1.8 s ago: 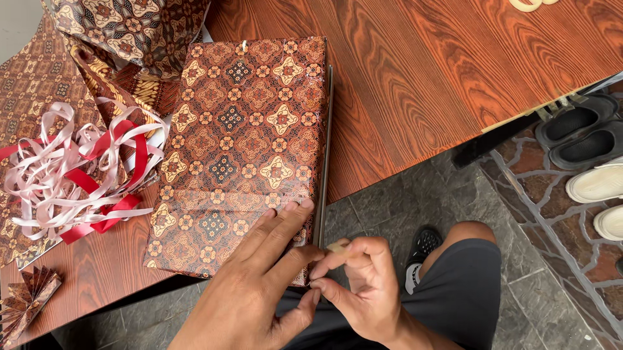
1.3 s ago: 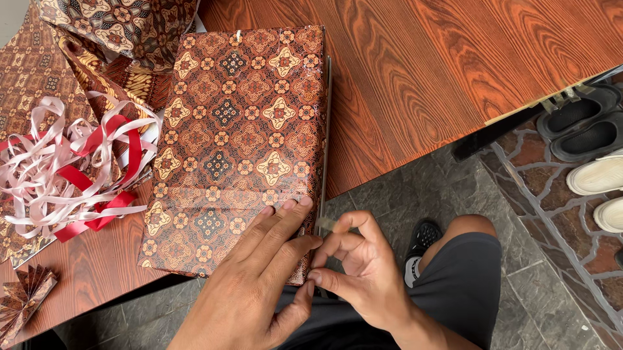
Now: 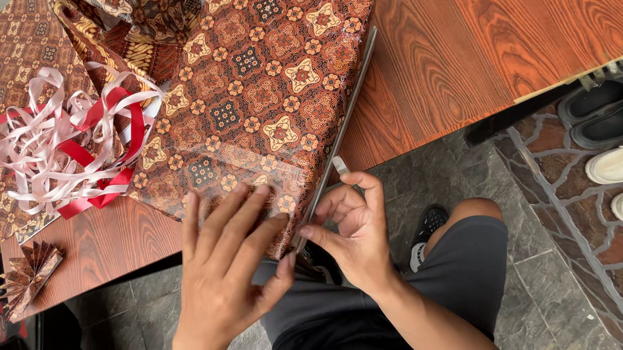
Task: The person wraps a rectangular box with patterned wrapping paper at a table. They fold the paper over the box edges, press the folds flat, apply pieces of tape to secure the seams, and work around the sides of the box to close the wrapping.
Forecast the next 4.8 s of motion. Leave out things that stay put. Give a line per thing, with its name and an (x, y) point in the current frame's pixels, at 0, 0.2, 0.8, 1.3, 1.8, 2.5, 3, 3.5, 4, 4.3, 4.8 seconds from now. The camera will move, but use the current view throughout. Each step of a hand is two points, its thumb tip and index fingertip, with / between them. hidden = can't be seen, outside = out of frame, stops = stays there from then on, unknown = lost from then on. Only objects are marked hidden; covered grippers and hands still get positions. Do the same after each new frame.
box wrapped in batik paper: (253, 102) (241, 107) (238, 109) (241, 114) (234, 123) (226, 118) (228, 115) (232, 116) (244, 117) (252, 106) (257, 105)
small piece of clear tape: (340, 165) (345, 201) (312, 233) (311, 240) hidden hidden hidden hidden (320, 212) (324, 197) (342, 249)
left hand: (287, 251)/(281, 213) (275, 249)/(263, 218) (289, 262)/(265, 218) (277, 268)/(268, 219) (243, 266)/(189, 244) (234, 261)/(153, 245) (293, 268)/(221, 236) (284, 262)/(261, 235) (287, 256)/(280, 235) (294, 250)/(285, 231) (293, 244)/(284, 231)
right hand: (304, 229)/(338, 178) (310, 242)/(346, 204) (287, 265)/(314, 229) (287, 257)/(307, 239) (291, 257)/(309, 242) (294, 249)/(311, 229) (299, 252)/(327, 230) (312, 244)/(327, 216) (305, 242)/(330, 218) (304, 235)/(337, 205) (363, 239)/(355, 231)

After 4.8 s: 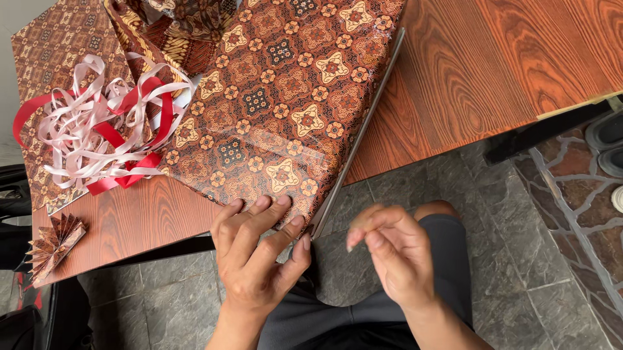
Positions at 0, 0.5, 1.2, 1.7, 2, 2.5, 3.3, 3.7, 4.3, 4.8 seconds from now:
small piece of clear tape: (351, 244) (316, 237) (313, 237) (338, 210) (327, 200) (331, 199) (354, 181) (313, 255) (314, 236) (314, 236)
left hand: (304, 234)/(297, 220) (306, 235)/(298, 220) (307, 236)/(297, 219) (307, 235)/(297, 222) (306, 239)/(295, 224) (301, 248)/(297, 223) (300, 234)/(288, 220) (304, 237)/(293, 220) stops
right hand: (372, 236)/(366, 229) (332, 243)/(324, 242) (323, 240)/(311, 240) (320, 247)/(346, 216) (314, 236)/(335, 210) (313, 233)/(340, 205) (331, 227)/(359, 194) (325, 257)/(318, 255) (323, 243)/(314, 243) (323, 241)/(314, 240)

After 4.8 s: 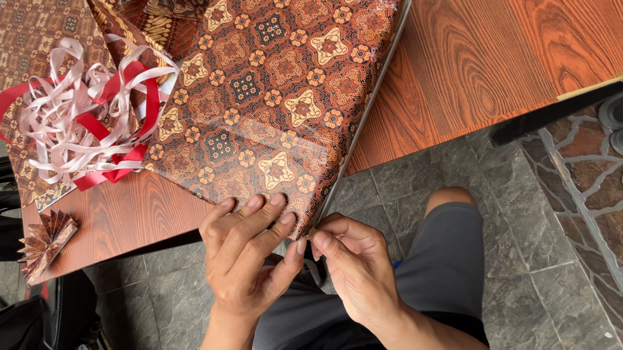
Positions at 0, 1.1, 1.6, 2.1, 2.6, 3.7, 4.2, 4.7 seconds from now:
box wrapped in batik paper: (274, 84) (263, 88) (248, 92) (257, 87) (274, 80) (278, 80) (284, 79) (285, 81)
small piece of clear tape: (311, 233) (312, 235) (334, 251) (314, 237) (317, 227) (311, 222) (320, 221) (317, 225)
left hand: (301, 235)/(289, 218) (299, 241)/(288, 233) (295, 241)/(280, 238) (304, 236)/(290, 232) (311, 231)/(297, 227) (324, 233)/(298, 223) (312, 219)/(296, 224) (313, 220)/(298, 227)
right hand: (321, 238)/(311, 237) (324, 239)/(314, 241) (357, 254)/(340, 253) (333, 241)/(319, 242) (328, 232)/(320, 237) (316, 225)/(314, 230) (336, 226)/(321, 236) (323, 231)/(316, 233)

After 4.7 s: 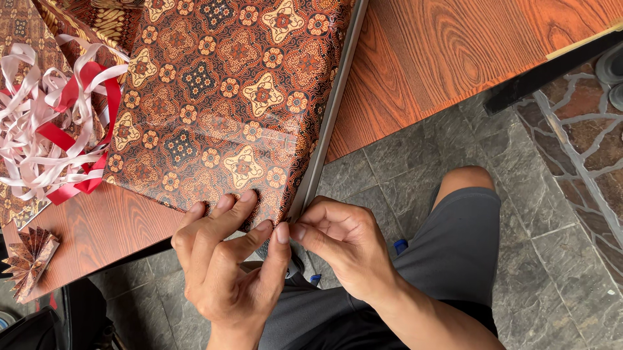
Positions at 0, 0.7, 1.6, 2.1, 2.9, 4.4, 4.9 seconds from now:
box wrapped in batik paper: (231, 74) (224, 79) (215, 84) (197, 79) (197, 79) (195, 81) (197, 90)
small piece of clear tape: (291, 225) (290, 234) (323, 246) (314, 286) hidden (298, 172) (297, 152)
left hand: (282, 222)/(264, 232) (283, 246)/(262, 235) (279, 259)/(251, 238) (317, 316)/(288, 283) (281, 285)/(257, 274) (268, 243)/(256, 223) (268, 242)/(254, 228)
right hand: (298, 230)/(291, 233) (303, 236)/(303, 241) (354, 253)/(343, 252) (331, 288)/(327, 283) (320, 267)/(320, 259) (278, 222)/(305, 172) (276, 229)/(304, 161)

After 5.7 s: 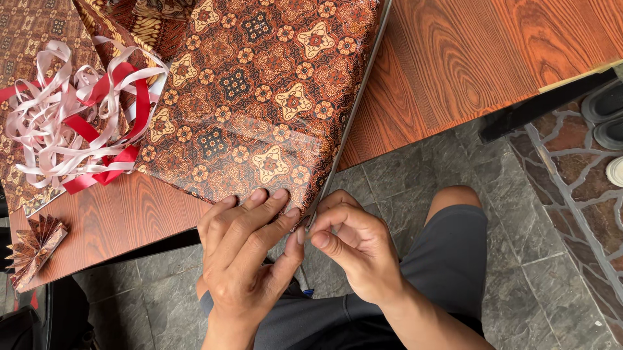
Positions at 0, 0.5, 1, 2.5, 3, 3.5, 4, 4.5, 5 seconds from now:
left hand: (299, 230)/(294, 213) (300, 231)/(293, 212) (304, 237)/(291, 213) (300, 216)/(291, 213) (300, 219)/(292, 212) (303, 221)/(293, 210) (303, 220)/(295, 215) (302, 217)/(295, 214) (284, 227)/(290, 206)
right hand: (315, 238)/(315, 236) (310, 225)/(310, 225) (308, 224)/(309, 224) (306, 219)/(306, 223) (308, 219)/(314, 221) (310, 219)/(311, 223) (309, 221)/(312, 220) (305, 219)/(328, 217) (328, 207)/(334, 198)

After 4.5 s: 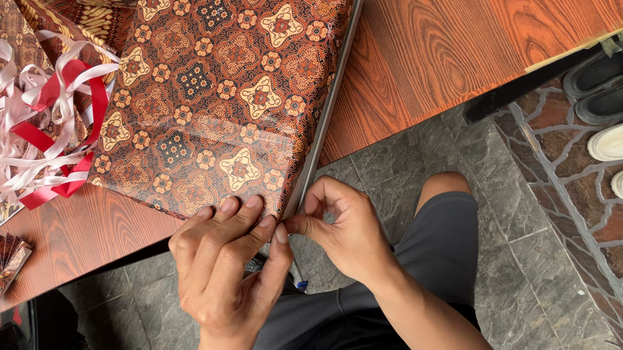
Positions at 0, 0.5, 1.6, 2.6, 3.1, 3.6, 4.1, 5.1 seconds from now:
box wrapped in batik paper: (228, 76) (231, 68) (222, 74) (215, 76) (218, 78) (220, 81) (210, 79) (201, 79)
left hand: (278, 223)/(269, 221) (257, 236)/(262, 213) (275, 249)/(261, 217) (266, 247)/(259, 216) (267, 246)/(260, 219) (253, 246)/(260, 218) (253, 238)/(255, 212) (252, 241)/(251, 212)
right hand: (284, 220)/(308, 217) (308, 207)/(314, 197) (299, 230)/(295, 222) (290, 239)/(293, 206) (284, 239)/(286, 229) (287, 252)/(296, 247) (270, 245)/(281, 223) (279, 240)/(281, 216)

